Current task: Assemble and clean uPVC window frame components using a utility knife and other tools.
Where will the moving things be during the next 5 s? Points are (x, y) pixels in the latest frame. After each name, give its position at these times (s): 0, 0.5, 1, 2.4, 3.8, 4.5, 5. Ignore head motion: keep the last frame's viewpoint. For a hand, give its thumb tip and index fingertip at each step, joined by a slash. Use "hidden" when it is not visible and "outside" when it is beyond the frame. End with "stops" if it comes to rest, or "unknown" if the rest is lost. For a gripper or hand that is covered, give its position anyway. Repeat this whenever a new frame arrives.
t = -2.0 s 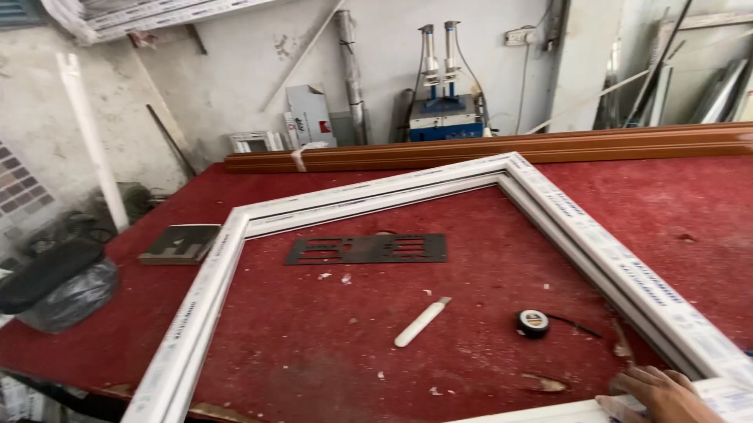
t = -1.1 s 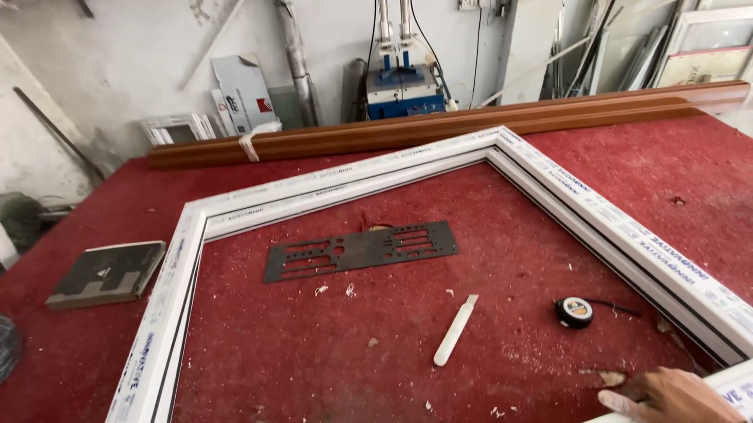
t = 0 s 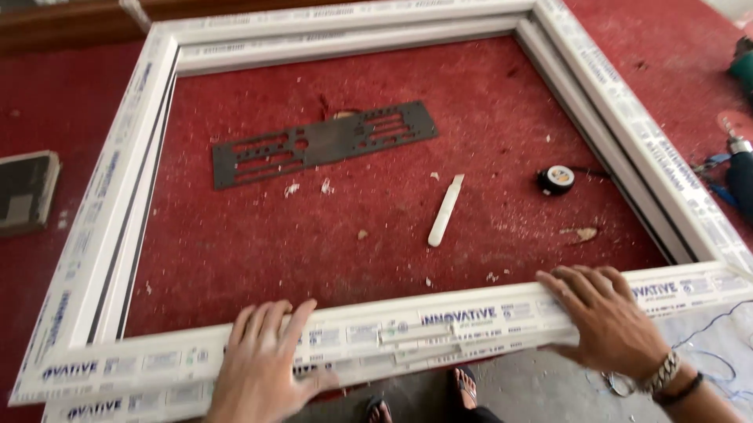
white uPVC window frame: (418, 323) (451, 334) (446, 313) (425, 320) stops
white uPVC cut-out strip: (418, 333) (418, 333) (418, 333) (441, 320) (446, 316) (416, 279) (416, 279)
left hand: (335, 372)/(307, 296) (340, 385)/(311, 317) (347, 367)/(328, 302) (445, 336)/(435, 313) (437, 314)/(432, 300) (240, 271)/(203, 192) unknown
right hand: (538, 349)/(541, 269) (564, 348)/(553, 272) (560, 329)/(543, 259) (480, 334)/(482, 356) (460, 333)/(454, 303) unknown

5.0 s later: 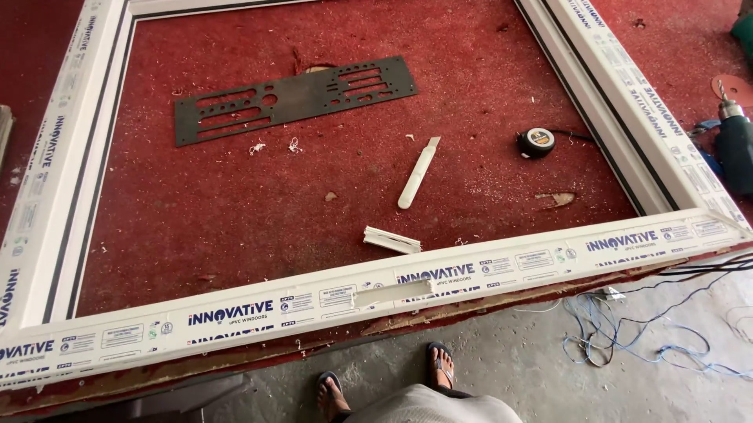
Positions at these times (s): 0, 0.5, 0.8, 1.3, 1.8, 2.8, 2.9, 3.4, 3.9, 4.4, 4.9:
white uPVC window frame: (394, 283) (394, 283) (394, 283) (384, 269) (385, 245) (380, 255) stops
white uPVC cut-out strip: hidden hidden hidden hidden (386, 295) (401, 305) (402, 304) (404, 304) (392, 303) (363, 324) (490, 363)

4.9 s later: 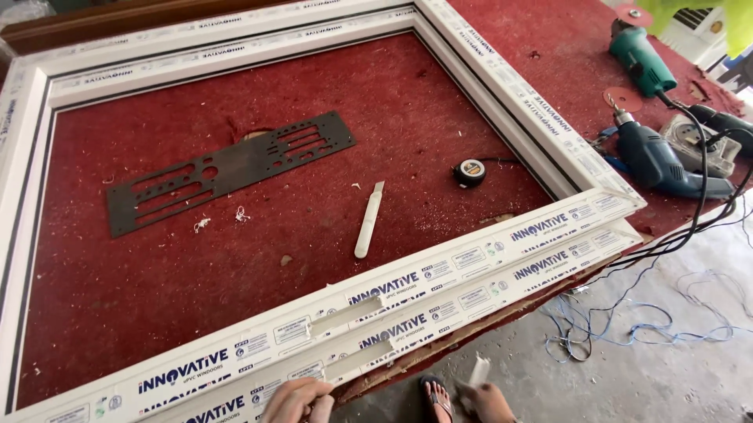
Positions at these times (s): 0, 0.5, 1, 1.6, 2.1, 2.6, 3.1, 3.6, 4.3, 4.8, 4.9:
white utility knife: (369, 220) (371, 217) (416, 214) (378, 328) (380, 321) (386, 315) (388, 316) (394, 319) (399, 299) (357, 341) (354, 355)
left hand: (327, 397)/(324, 389) (370, 230)/(357, 240) (399, 249)/(402, 250) (359, 333)/(342, 313) (361, 336)/(342, 315) (362, 330)/(343, 313) (363, 332)/(342, 312) (354, 318)/(343, 312) (324, 310)/(325, 316) (315, 318)/(319, 325) (315, 315)/(316, 324)
right hand: (458, 384)/(459, 395) (460, 386)/(455, 384) (473, 285)/(445, 263) (396, 351)/(361, 315) (399, 340)/(363, 311) (401, 336)/(368, 310) (402, 336)/(366, 310) (402, 333)/(372, 310) (402, 325)/(389, 288) (359, 345)/(358, 362) (361, 364)/(365, 383)

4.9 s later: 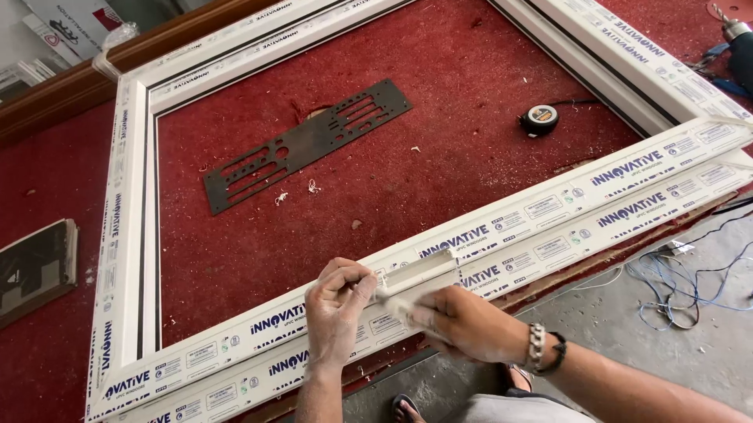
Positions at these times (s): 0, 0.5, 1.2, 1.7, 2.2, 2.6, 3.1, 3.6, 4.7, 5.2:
white utility knife: (409, 314) (537, 279) (491, 291) (502, 285) (499, 286) (490, 291) (454, 305) (448, 277) (362, 259) (366, 268)
left hand: (371, 279)/(373, 287) (415, 298)/(428, 289) (459, 279)/(467, 295) (390, 399)/(391, 410) (411, 406)/outside (378, 297)/(367, 290) (368, 282)/(362, 278) (368, 282)/(371, 280) (364, 281)/(358, 280) (366, 289)/(360, 284)
right hand: (417, 324)/(422, 342) (553, 276)/(530, 295) (496, 295)/(480, 298) (512, 290)/(488, 286) (511, 293)/(486, 281) (502, 303)/(480, 286) (460, 318)/(450, 303) (452, 290)/(442, 278) (368, 275)/(359, 245) (370, 274)/(368, 268)

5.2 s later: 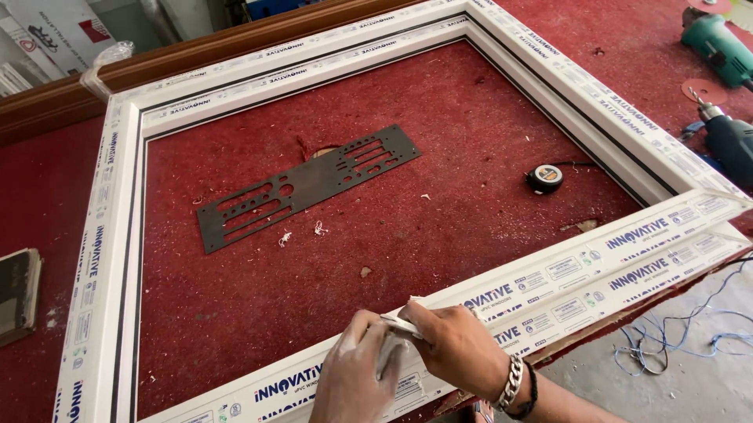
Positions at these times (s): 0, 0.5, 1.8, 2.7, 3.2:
white utility knife: (404, 325) (511, 335) (463, 354) (432, 409) (391, 408)
scrap of printed protective film: hidden (421, 324) (425, 308) (351, 348) (342, 361)
left hand: (400, 347)/(391, 341) (406, 329)/(405, 332) (426, 318)/(418, 339) (353, 343)/(337, 328) (340, 358)/(349, 347)
right hand: (407, 332)/(406, 326) (501, 351)/(493, 353) (471, 347)/(465, 364) outside/(425, 386) outside/(382, 388)

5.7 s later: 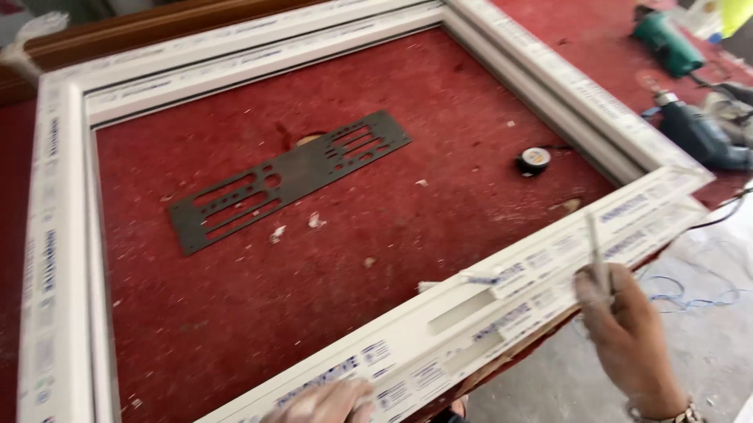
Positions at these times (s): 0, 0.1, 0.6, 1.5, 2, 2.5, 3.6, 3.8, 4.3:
white utility knife: (599, 268) (589, 285) (608, 302) (574, 307) (574, 313) (576, 309) (572, 298) (575, 299) (557, 324)
scrap of printed protective film: (479, 280) (479, 280) (500, 278) (536, 262) (549, 260) (547, 264) (543, 261) (546, 263) (538, 257)
left hand: (379, 393)/(378, 376) (414, 356)/(416, 342) (514, 286)/(501, 277) (555, 238)/(542, 240) (575, 229)/(563, 223) (576, 241)/(574, 225) (570, 235)/(564, 231) (571, 238)/(565, 233) (568, 240)/(565, 232)
right hand: (575, 288)/(573, 294) (583, 305)/(573, 300) (609, 309)/(592, 301) (581, 312)/(565, 319) (580, 315)/(564, 322) (580, 313)/(562, 324) (578, 306)/(564, 324) (576, 301)/(562, 321) (572, 334)/(557, 350)

